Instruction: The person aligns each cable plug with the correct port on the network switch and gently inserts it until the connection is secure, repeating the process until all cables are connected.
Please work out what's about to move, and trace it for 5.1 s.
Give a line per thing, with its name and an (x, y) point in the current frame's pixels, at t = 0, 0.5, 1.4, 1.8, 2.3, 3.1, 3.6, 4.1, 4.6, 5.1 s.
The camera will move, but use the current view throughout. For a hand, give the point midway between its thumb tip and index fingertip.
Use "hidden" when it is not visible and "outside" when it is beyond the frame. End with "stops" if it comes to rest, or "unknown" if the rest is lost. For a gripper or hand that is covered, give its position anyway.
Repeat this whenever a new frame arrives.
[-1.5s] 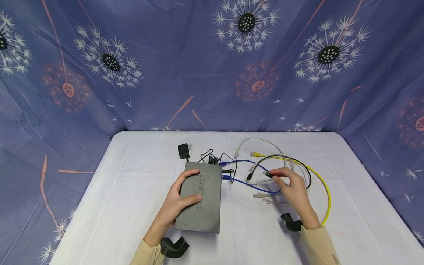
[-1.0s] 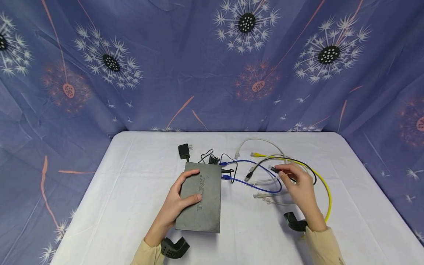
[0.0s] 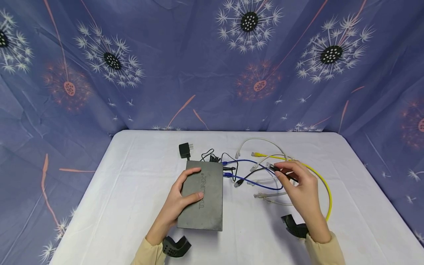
black ethernet cable: (291, 174) (300, 177) (290, 175) (289, 174) (289, 173) (289, 175) (289, 174) (287, 173) (286, 169) (285, 168)
right hand: (280, 170) (266, 174) (246, 180) (242, 180) (241, 181) (239, 182) (239, 180) (238, 178) (239, 176) (255, 174)

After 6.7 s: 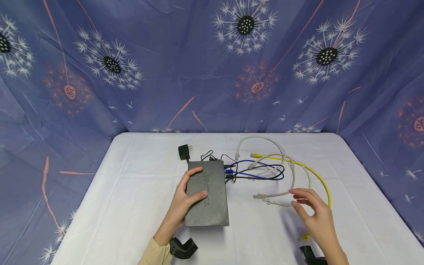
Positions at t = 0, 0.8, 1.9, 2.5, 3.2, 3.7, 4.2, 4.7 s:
right hand: (296, 199) (308, 220) (313, 229) (315, 229) (310, 228) (306, 219) (301, 211) (298, 213)

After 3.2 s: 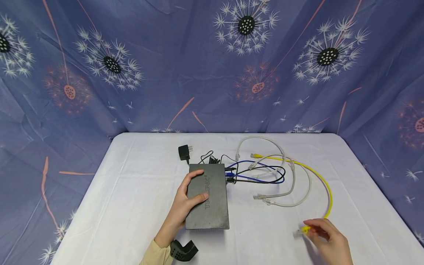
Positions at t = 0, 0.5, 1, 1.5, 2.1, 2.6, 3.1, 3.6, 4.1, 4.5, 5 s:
yellow ethernet cable: (323, 180) (323, 177) (319, 179) (319, 183) (319, 183) (319, 183) (319, 183) (319, 183) (319, 180) (319, 181) (313, 180)
right hand: (311, 229) (307, 220) (301, 212) (298, 213) (297, 220) (294, 225) (294, 228) (294, 229) (296, 221) (295, 216) (289, 208)

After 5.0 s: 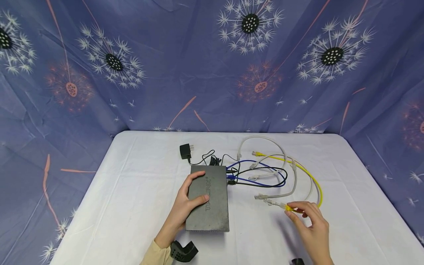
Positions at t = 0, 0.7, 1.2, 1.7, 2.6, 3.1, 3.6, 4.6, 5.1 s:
yellow ethernet cable: (316, 181) (307, 183) (302, 182) (299, 183) (298, 182) (299, 182) (298, 181) (295, 181) (295, 181)
right hand: (291, 209) (275, 200) (261, 195) (247, 190) (240, 190) (241, 190) (239, 189) (238, 185) (236, 185)

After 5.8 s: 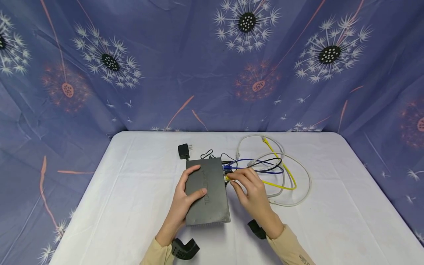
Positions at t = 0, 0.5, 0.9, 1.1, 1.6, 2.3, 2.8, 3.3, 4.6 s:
right hand: (233, 179) (247, 181) (263, 187) (270, 192) (289, 197) (299, 201) (299, 203) (297, 206) (292, 213)

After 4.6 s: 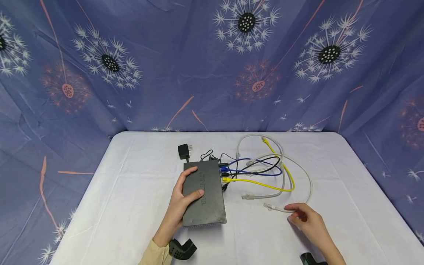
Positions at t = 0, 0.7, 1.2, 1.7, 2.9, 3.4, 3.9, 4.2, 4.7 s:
white ethernet cable: (309, 177) (306, 176) (307, 176) (305, 177) (297, 178) (293, 177) (289, 176) stops
right hand: (292, 213) (294, 213) (294, 208) (290, 203) (261, 194) (248, 194) (245, 192) stops

